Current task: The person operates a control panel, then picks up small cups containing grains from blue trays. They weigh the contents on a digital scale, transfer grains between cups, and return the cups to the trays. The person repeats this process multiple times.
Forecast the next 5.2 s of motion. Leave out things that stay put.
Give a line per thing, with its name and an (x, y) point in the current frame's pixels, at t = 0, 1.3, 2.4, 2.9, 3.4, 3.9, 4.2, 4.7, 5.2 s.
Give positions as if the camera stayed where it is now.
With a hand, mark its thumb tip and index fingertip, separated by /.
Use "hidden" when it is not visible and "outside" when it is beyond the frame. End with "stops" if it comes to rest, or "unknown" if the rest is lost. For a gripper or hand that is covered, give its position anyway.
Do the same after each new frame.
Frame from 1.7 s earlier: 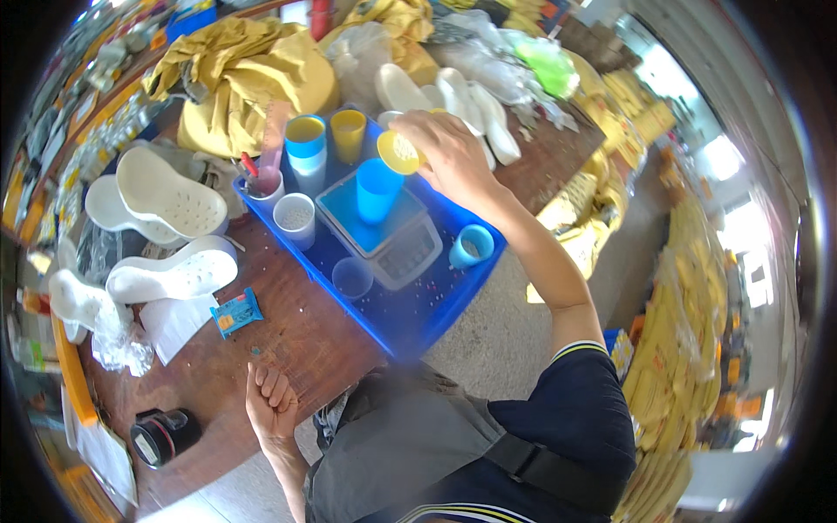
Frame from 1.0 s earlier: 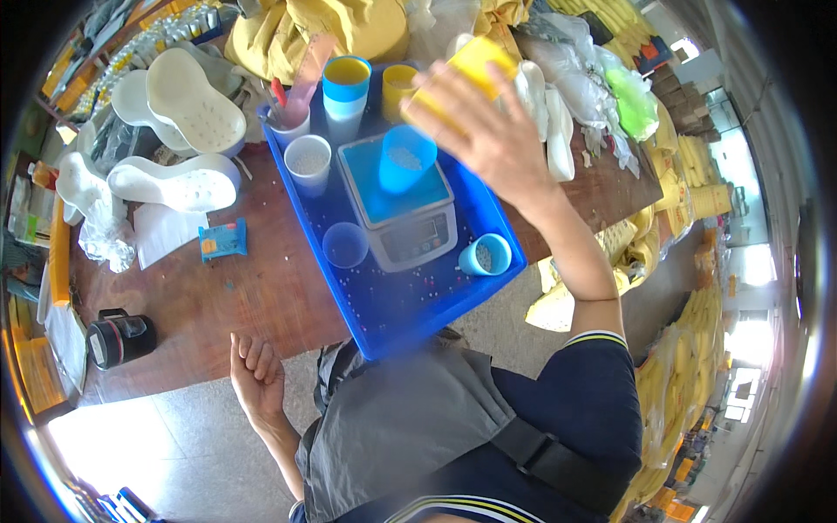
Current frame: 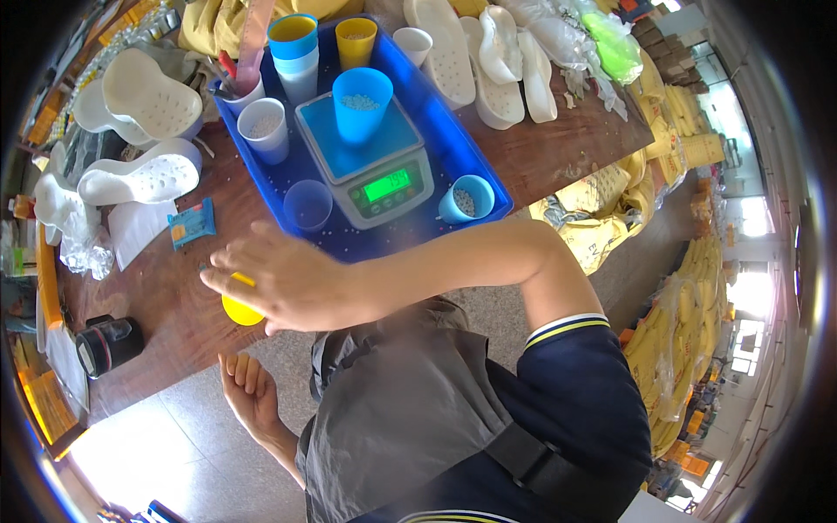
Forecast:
yellow plastic cup: (243, 299) (246, 305) (260, 290) (151, 472) (112, 489) (94, 487) (81, 472) hidden outside
blue plastic cup: (361, 105) (231, 260) (304, 160) hidden hidden hidden hidden hidden hidden
left hand: (218, 356)/(230, 372) (235, 348)/(251, 369) (241, 422)/(255, 432) (189, 498)/(194, 501) outside outside (132, 522)/(131, 522) outside outside
right hand: (261, 315)/(210, 275) (254, 259)/(218, 275) (278, 317)/(269, 304) (156, 460)/(151, 463) (114, 480)/(112, 481) (92, 478)/(92, 478) (79, 464)/(79, 463) (104, 512)/(104, 511) (125, 522)/(124, 520)

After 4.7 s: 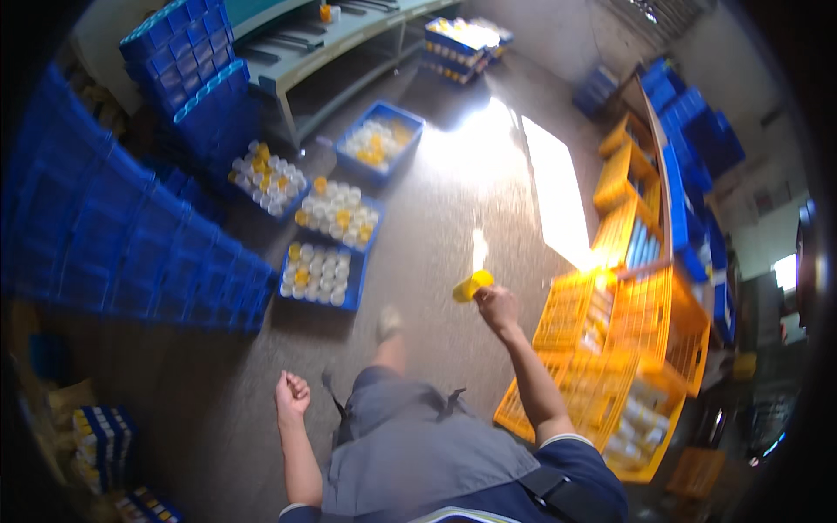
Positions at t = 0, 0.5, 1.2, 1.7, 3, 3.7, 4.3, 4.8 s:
yellow plastic cup: (472, 286) (425, 147) (388, 155) (385, 156) hidden hidden hidden hidden
left hand: (281, 367)/(288, 375) (339, 231)/(349, 234) (384, 222)/(393, 211) (377, 257)/(385, 248) (77, 443)/(73, 429) (36, 262)/(35, 258) unknown
right hand: (477, 293)/(478, 295) (428, 158)/(430, 161) (394, 168)/(395, 170) (410, 193)/(409, 193) (74, 418)/(78, 430) (42, 268)/(39, 273) (85, 148)/(84, 150) (122, 76)/(121, 78)

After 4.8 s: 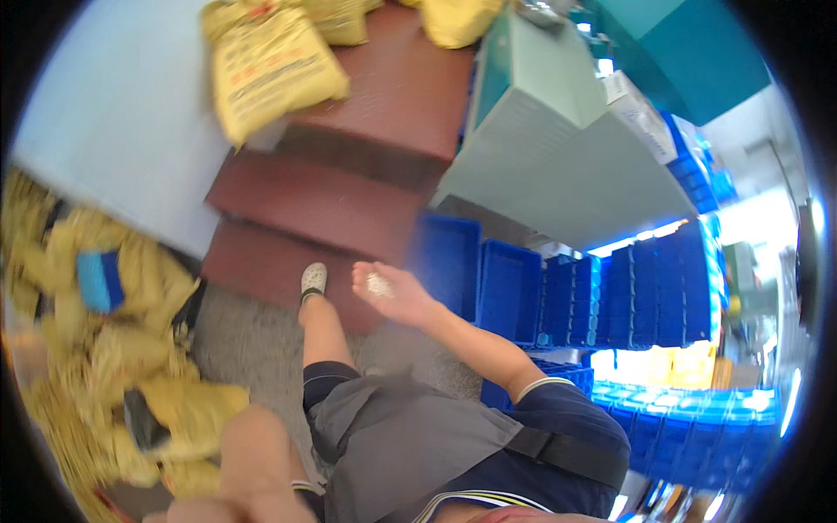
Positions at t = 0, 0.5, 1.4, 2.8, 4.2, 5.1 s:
right hand: (381, 264)/(364, 267) (491, 67)/(493, 66) unknown

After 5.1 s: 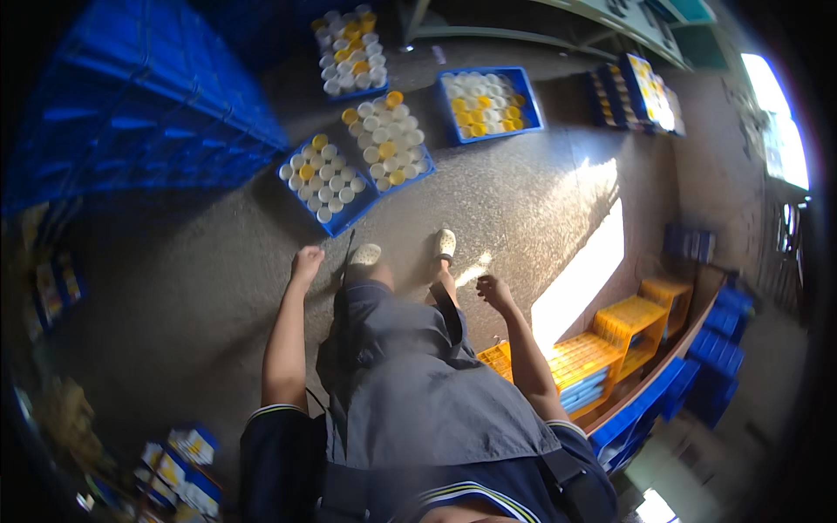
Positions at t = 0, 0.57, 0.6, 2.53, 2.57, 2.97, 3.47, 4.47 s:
bunch of white and yellow cups: (301, 174) (301, 174) (301, 174) (492, 93) (491, 93) (494, 94) (497, 91) hidden
bunch of white and yellow cups: (323, 153) (323, 153) (323, 153) (516, 86) (516, 86) (513, 83) (510, 80) hidden
left hand: (323, 254)/(319, 254) (323, 209)/(307, 196) (320, 204)/(303, 189) (494, 103)/(494, 86) (495, 104)/(494, 88) (502, 112)/(505, 91) (511, 113)/(510, 97) (334, 220)/(332, 216)
right hand: (477, 284)/(478, 282) (350, 183)/(341, 167) (345, 180)/(334, 164) (520, 99)/(511, 85) (521, 99)/(511, 85) (519, 102)/(513, 87) (515, 103)/(512, 93) (357, 197)/(351, 197)

